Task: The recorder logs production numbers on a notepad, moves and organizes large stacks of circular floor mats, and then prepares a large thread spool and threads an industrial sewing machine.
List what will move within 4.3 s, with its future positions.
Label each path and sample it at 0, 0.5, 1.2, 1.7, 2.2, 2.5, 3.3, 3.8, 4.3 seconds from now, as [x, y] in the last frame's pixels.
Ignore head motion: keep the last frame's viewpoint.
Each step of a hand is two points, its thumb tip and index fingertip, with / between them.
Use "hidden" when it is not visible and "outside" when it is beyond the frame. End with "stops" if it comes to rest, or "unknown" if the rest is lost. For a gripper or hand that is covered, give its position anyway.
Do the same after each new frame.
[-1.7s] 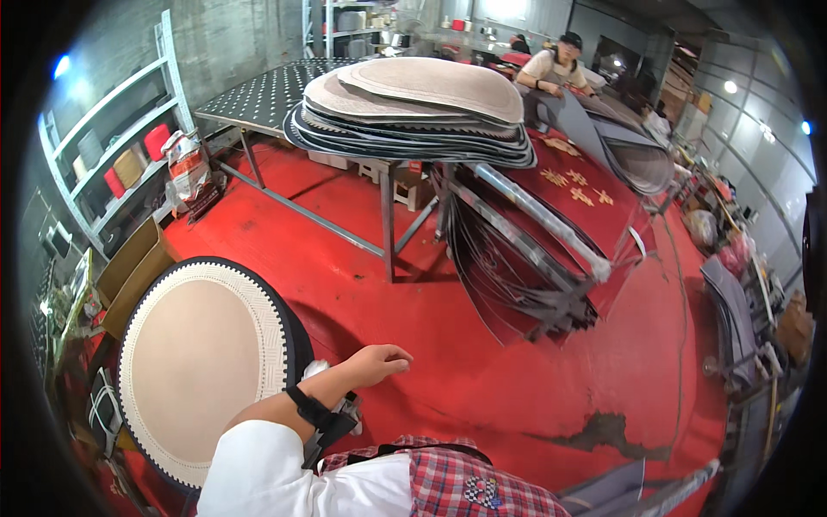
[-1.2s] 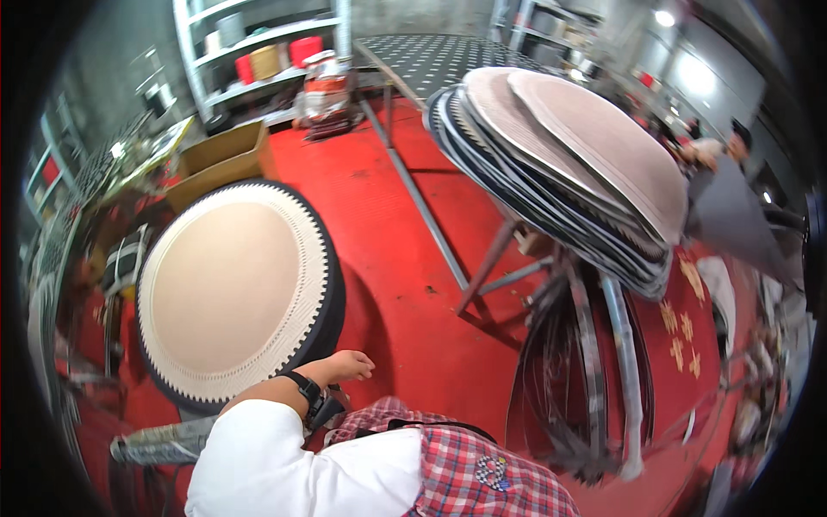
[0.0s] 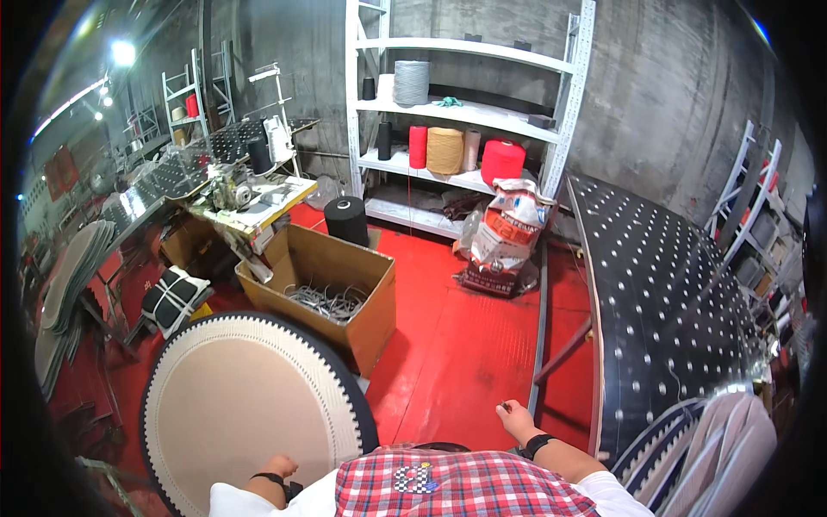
large black yarn spool: [346, 221] [346, 221] [346, 221] [346, 221] [346, 221] [346, 221] [339, 228] [360, 178] [369, 142]
small thread snips: hidden hidden hidden [340, 128] [328, 127] [328, 126] [428, 164] [393, 137] hidden
left hand: [297, 466]/[293, 469] [345, 304]/[341, 309] [318, 141]/[308, 143] [328, 126]/[328, 127] [323, 127]/[322, 128] [326, 130]/[325, 130] [354, 237]/[345, 222] [360, 175]/[353, 163] [374, 138]/[373, 125]
right hand: [497, 408]/[505, 407] [514, 318]/[518, 328] [431, 180]/[434, 186] [342, 127]/[341, 133] [331, 126]/[332, 132] [329, 125]/[330, 130] [428, 162]/[429, 168] [397, 139]/[396, 135] [390, 120]/[392, 119]

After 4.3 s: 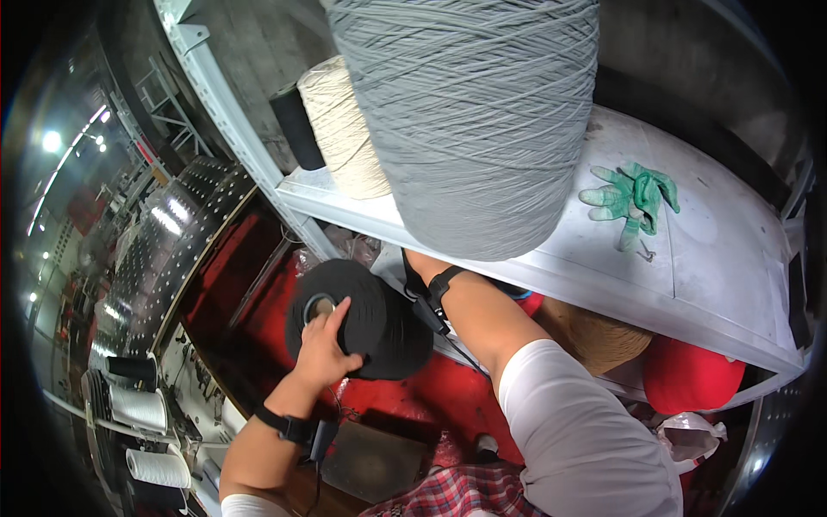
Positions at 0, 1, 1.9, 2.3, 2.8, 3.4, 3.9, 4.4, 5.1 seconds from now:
large black yarn spool: [358, 321] [395, 279] [401, 262] stops
large tan yarn spool: [594, 336] [583, 346] [496, 439] [368, 466] [348, 481] [330, 489] stops
slim black thread cone: [413, 271] hidden [465, 267] [465, 267] [465, 267] [465, 267] [465, 267] hidden hidden
small thread snips: hidden hidden hidden hidden hidden [331, 488] [314, 501] [314, 496] [215, 505]
left hand: [358, 360]/[347, 301] [402, 304]/[398, 276] [341, 500]/[334, 489] outside outside outside outside outside outside
right hand: [415, 215]/[422, 202] [570, 364]/[582, 336] [513, 465]/[514, 431] [403, 493]/[386, 478] [373, 500]/[365, 493] [333, 502]/[339, 500] [322, 516]/[327, 513] [321, 509]/[325, 506] outside

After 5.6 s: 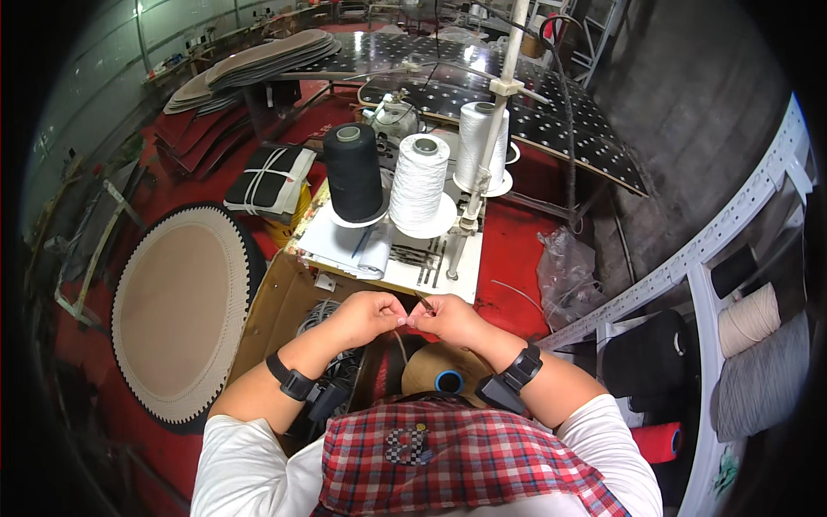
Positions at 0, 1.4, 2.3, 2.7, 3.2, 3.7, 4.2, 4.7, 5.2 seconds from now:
small thread snips: [425, 305] hidden [445, 289] [449, 286] [448, 291] [453, 276] [435, 281] [433, 284] [443, 294]
left hand: [402, 320]/[402, 320] [370, 326]/[367, 319] [393, 318]/[392, 315] [415, 298]/[413, 290] [398, 282]/[392, 279] [377, 275]/[371, 273] [404, 298]/[397, 290] [406, 305]/[396, 294] [406, 281]/[401, 284]
right hand: [410, 321]/[414, 323] [397, 315]/[406, 316] [414, 299]/[414, 300] [421, 294]/[419, 299] [420, 295]/[419, 300] [430, 282]/[433, 282] [413, 287]/[416, 283] [415, 295]/[420, 292] [421, 296]/[425, 287]

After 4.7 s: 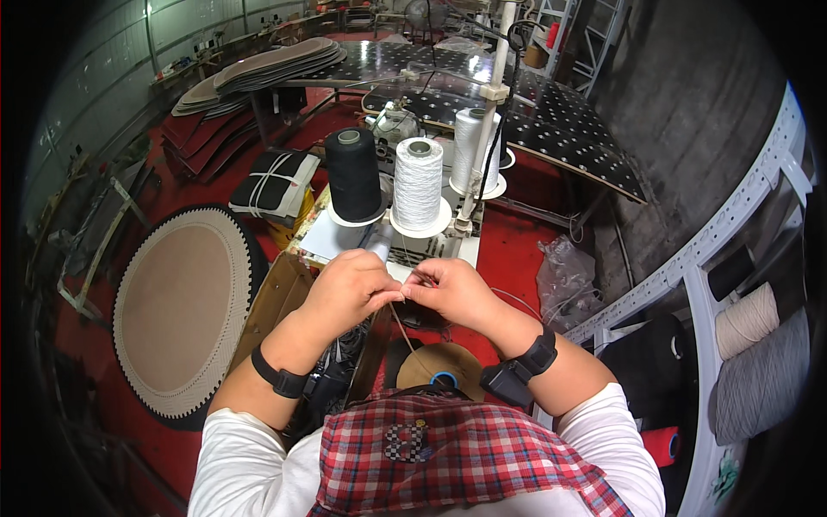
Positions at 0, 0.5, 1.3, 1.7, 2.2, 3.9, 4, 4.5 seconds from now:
small thread snips: [425, 279] [434, 288] [437, 280] [451, 303] [432, 327] [515, 237] [536, 233] [554, 248]
left hand: [398, 298]/[389, 287] [399, 275]/[395, 279] [397, 273]/[396, 274] [381, 276]/[374, 273] [364, 279]/[359, 276] [444, 213]/[480, 204] [454, 193]/[484, 186] [509, 250]/[498, 262]
right hand: [408, 289]/[413, 287] [412, 289]/[417, 281] [413, 279]/[409, 283] [429, 301]/[427, 296] [422, 330]/[416, 321] [486, 233]/[482, 239] [510, 222]/[505, 228] [519, 241]/[509, 236]

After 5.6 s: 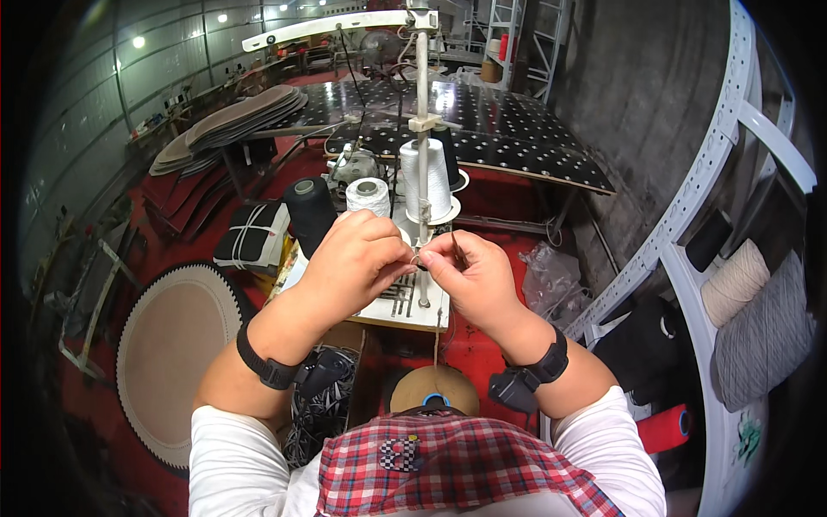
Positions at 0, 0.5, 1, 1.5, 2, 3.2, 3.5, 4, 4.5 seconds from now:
small thread snips: [459, 255] [451, 262] [459, 280] [462, 257] [477, 312] hidden hidden hidden hidden
left hand: [406, 270]/[402, 262] [408, 274]/[402, 262] [419, 261]/[412, 260] [417, 270]/[412, 267] [400, 240]/[397, 243] outside outside outside [91, 436]/[94, 439]
right hand: [425, 258]/[427, 256] [422, 270]/[424, 268] [425, 274]/[431, 265] [430, 262]/[427, 266] [449, 314]/[449, 315] [331, 481]/[340, 477] [256, 478]/[266, 473] [142, 437]/[147, 434] [129, 396]/[135, 396]

